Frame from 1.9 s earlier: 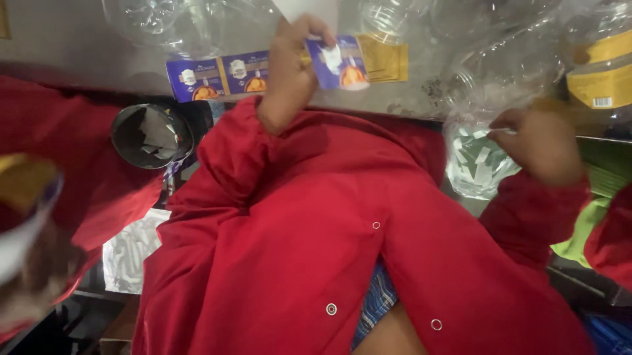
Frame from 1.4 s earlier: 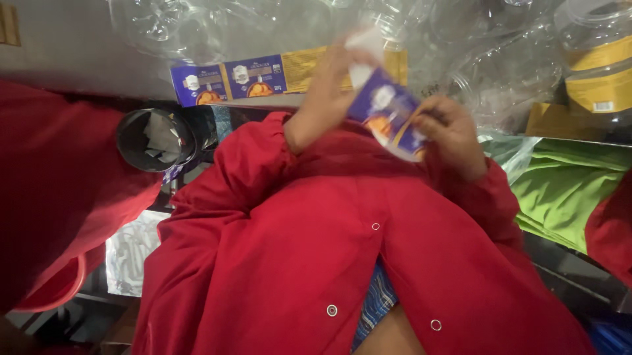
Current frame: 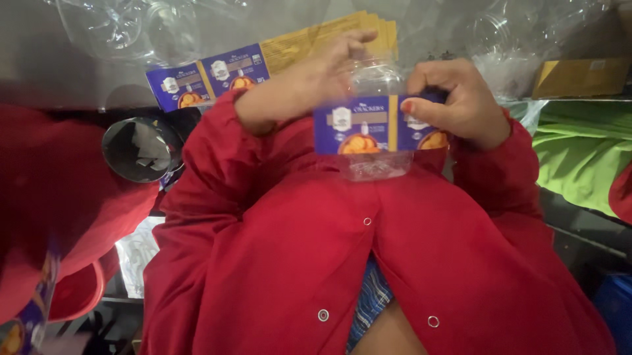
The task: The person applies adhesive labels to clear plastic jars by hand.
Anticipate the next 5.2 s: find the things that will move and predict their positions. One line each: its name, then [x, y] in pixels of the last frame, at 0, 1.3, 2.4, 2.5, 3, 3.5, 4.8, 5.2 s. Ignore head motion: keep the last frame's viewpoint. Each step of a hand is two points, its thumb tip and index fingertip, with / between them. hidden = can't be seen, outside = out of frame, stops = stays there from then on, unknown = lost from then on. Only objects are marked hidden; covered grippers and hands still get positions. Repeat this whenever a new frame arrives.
purple and yellow label: [380, 124] [442, 51] [438, 117] [463, 121] outside hidden hidden hidden
clear plastic jar: [375, 120] [445, 48] [434, 119] [461, 121] outside hidden hidden hidden
left hand: [349, 86]/[371, 55] [374, 83]/[369, 64] [347, 129]/[364, 116] [344, 126]/[359, 112] [342, 98]/[361, 74] [386, 94]/[410, 64] [363, 59]/[369, 27] [340, 38]/outside
right hand: [409, 107]/[420, 108] [426, 81]/[427, 57] [414, 161]/[430, 62] [424, 153]/[427, 56] [557, 20]/outside outside [453, 80]/[453, 74] [469, 76]/[467, 75]

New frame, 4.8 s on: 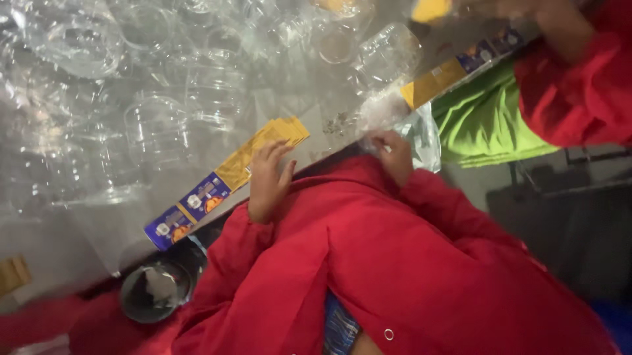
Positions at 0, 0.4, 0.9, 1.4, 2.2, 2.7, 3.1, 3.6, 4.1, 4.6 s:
purple and yellow label: [225, 179] [225, 179] [225, 179] [225, 179] [262, 150] [281, 168] [284, 166] [280, 159] [270, 121] [281, 131]
left hand: [295, 165]/[287, 146] [278, 159]/[259, 130] [258, 150]/[249, 150] [224, 136]/[222, 129] [213, 181]/[220, 166] [263, 145]/[258, 130] [266, 138]/[267, 140] [246, 129]/[252, 134] [265, 143]/[267, 136] [229, 122]/[221, 96]
right hand: [375, 143]/[372, 139] [389, 134]/[391, 132] [358, 148]/[359, 147] [341, 127]/[343, 117] [288, 166]/[280, 142] [296, 140]/[290, 129] [296, 141]/[291, 133] [292, 136]/[285, 123] [279, 149]/[281, 138] [328, 89]/[306, 76]

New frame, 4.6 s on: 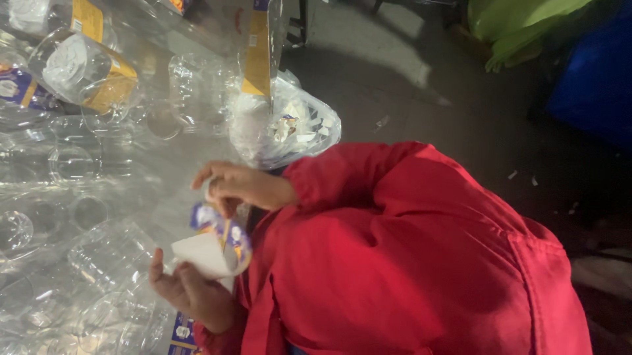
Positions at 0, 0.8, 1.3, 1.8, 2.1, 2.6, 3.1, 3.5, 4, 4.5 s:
purple and yellow label: [212, 247] [182, 250] [172, 245] [191, 235] [187, 249] [195, 261] [240, 226] [253, 233] [278, 193] [282, 175]
clear plastic jar: hidden hidden hidden hidden hidden hidden hidden hidden [197, 247] [217, 257]
left hand: [185, 271]/[170, 261] [200, 255]/[195, 257] [205, 244]/[200, 238] [219, 239]/[214, 237] [206, 253]/[199, 249] [202, 263]/[194, 261] [248, 240]/[241, 231] [264, 242]/[250, 238] [229, 235]/[176, 250] [203, 264]/[195, 264]
right hand: [213, 189]/[198, 193] [218, 258]/[230, 239] [216, 240]/[207, 237] [219, 217]/[219, 217] [263, 135]/[261, 130] [268, 140]/[269, 132] [294, 122]/[290, 118] [257, 225]/[248, 224] [258, 172]/[261, 173] [259, 156]/[259, 149]

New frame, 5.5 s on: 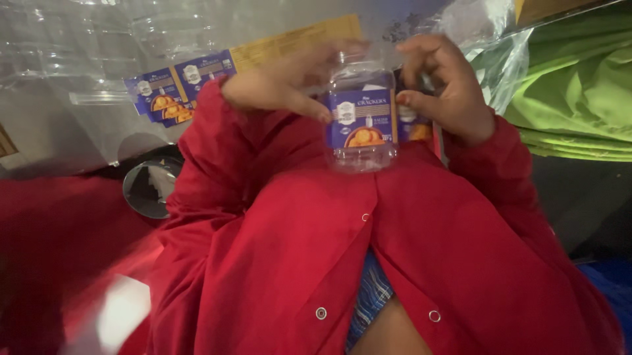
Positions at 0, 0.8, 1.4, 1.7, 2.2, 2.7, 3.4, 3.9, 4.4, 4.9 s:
purple and yellow label: [370, 118] [407, 46] [365, 32] hidden hidden hidden hidden hidden hidden hidden
clear plastic jar: [361, 113] [402, 43] [372, 23] hidden hidden hidden hidden hidden hidden hidden
purple and yellow label: [237, 67] [237, 67] [237, 67] [237, 67] [251, 49] [364, 75] [372, 55] [348, 81] [353, 82] [361, 66]
left hand: [334, 114]/[359, 48] [356, 70]/[353, 62] [300, 27]/[310, 12] [340, 55]/outside [318, 33]/[306, 33] [361, 121]/[365, 122] [355, 83]/[363, 70] [354, 75]/[353, 64] [353, 84]/[358, 68] [333, 65]/[337, 43]
right hand: [397, 102]/[401, 57] [407, 67]/[409, 44] [410, 45]/outside outside [378, 63]/[383, 30] [352, 97]/[348, 68] [373, 75]/[369, 67] [385, 63]/[386, 51] [374, 71]/[374, 63] [454, 11]/[432, 4]

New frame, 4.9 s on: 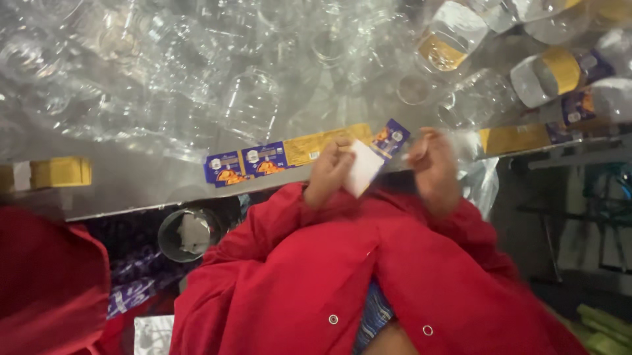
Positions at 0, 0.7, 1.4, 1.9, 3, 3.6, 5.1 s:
purple and yellow label: [373, 158] [341, 144] [366, 151] [347, 146] [383, 171] [388, 171] [391, 121]
clear plastic jar: [251, 105] [251, 105] [251, 105] [251, 105] [251, 105] [343, 181] [387, 115]
small white backing strip: hidden hidden [350, 174] [438, 150] hidden hidden hidden
left hand: [352, 158]/[356, 146] [316, 127]/[318, 107] [360, 174]/[360, 166] [346, 163]/[346, 157] [278, 126]/[232, 88] [320, 157]/[319, 139] [353, 151]/[346, 143]
right hand: [432, 136]/[419, 131] [390, 156]/[391, 159] [370, 173]/[370, 166] [439, 148]/[439, 150] [409, 160]/[405, 159] [406, 156]/[405, 159] [403, 158]/[396, 153]

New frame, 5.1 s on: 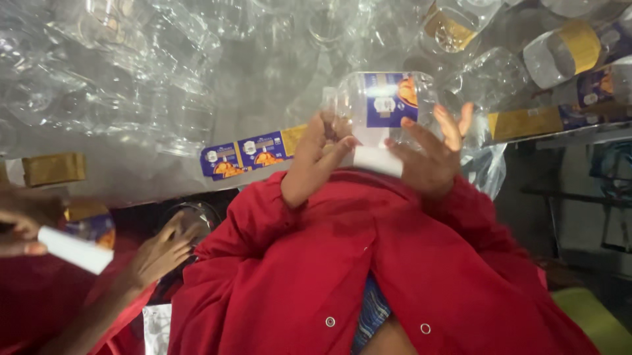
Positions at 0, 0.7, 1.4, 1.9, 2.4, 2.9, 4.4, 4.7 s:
purple and yellow label: [387, 110] [388, 131] outside [548, 20] [548, 20] [548, 20] hidden hidden
clear plastic jar: [383, 104] [378, 126] outside [554, 12] [554, 12] [554, 12] hidden hidden
purple and yellow label: [280, 146] [280, 146] [280, 146] [272, 138] [270, 128] [346, 141] [326, 134] [250, 98]
left hand: [349, 142]/[341, 134] [353, 144]/[341, 129] [347, 137]/[342, 109] [338, 128]/[331, 125] [316, 96]/[321, 94] [353, 135]/[347, 131] [326, 117]/[341, 95] [255, 74]/[214, 37]
right hand: [401, 147]/[393, 143] [405, 119]/[407, 81] [536, 3]/outside [405, 87]/[423, 53] [347, 137]/[344, 114] [382, 120]/[377, 116] [367, 136]/[346, 135] [375, 134]/[372, 132]

